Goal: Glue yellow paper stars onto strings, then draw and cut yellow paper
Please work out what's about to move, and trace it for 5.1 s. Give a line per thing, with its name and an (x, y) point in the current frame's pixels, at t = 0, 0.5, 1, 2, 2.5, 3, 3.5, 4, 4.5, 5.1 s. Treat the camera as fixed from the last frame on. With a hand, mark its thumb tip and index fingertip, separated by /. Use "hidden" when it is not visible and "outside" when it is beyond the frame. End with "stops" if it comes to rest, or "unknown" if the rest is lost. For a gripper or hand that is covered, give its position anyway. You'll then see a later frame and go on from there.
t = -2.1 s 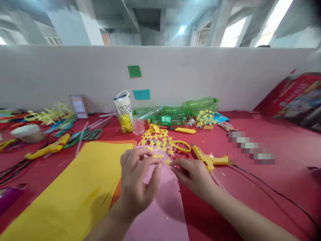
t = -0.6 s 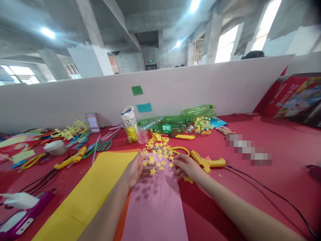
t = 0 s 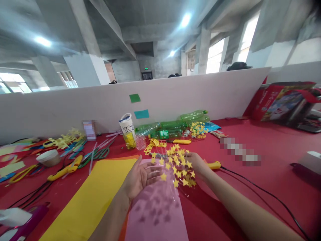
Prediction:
clear plastic strands decorated with yellow stars: (173, 167) (171, 170) (164, 161) (155, 154) (156, 159) (156, 157) (155, 157) (155, 157) (153, 158) (153, 160)
left hand: (147, 158)/(156, 164) (167, 181)/(165, 168) (162, 171)/(162, 168) (161, 164)/(158, 160) (162, 165)/(159, 163) (162, 166)/(159, 161) (161, 165)/(159, 163) (161, 165)/(159, 163) (158, 164)/(157, 163) (159, 164)/(156, 161)
right hand: (180, 159)/(180, 160) (177, 165)/(180, 168) (180, 146)/(176, 152) (169, 169)/(164, 168) (172, 164)/(168, 165) (169, 165)/(165, 161) (169, 165)/(166, 168) (169, 166)/(165, 162) (171, 168)/(165, 162) (164, 170)/(162, 167)

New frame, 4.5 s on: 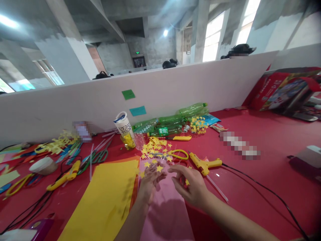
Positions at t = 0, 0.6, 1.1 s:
right hand: (176, 178)/(170, 173) (168, 179)/(166, 175) (168, 179)/(167, 184)

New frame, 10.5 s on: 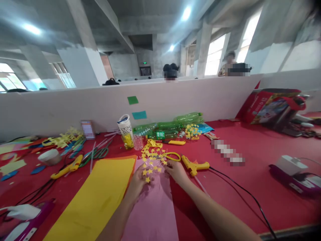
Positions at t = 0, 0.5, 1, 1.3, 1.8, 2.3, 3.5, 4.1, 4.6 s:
left hand: (151, 178)/(147, 164) (148, 183)/(141, 168) (159, 197)/(157, 191) (176, 195)/(178, 193) (175, 195)/(177, 194) (175, 187)/(177, 190) (176, 191)/(177, 195) (175, 191)/(175, 197) (174, 193)/(174, 199)
right hand: (162, 165)/(162, 167) (176, 165)/(175, 160) (181, 177)/(180, 180) (181, 179)/(182, 181) (181, 178)/(182, 183) (178, 192)/(171, 188) (177, 192)/(178, 194) (180, 187)/(178, 190) (200, 170)/(194, 165)

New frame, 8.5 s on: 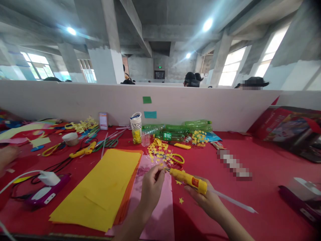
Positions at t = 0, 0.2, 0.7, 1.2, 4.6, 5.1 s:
small yellow paper star: (165, 168) (165, 168) (164, 168) (164, 168) (162, 161) (162, 162)
left hand: (164, 170)/(166, 175) (165, 170)/(167, 175) (164, 170)/(165, 176) (164, 171)/(166, 176) (163, 164)/(165, 168) (163, 164)/(165, 170)

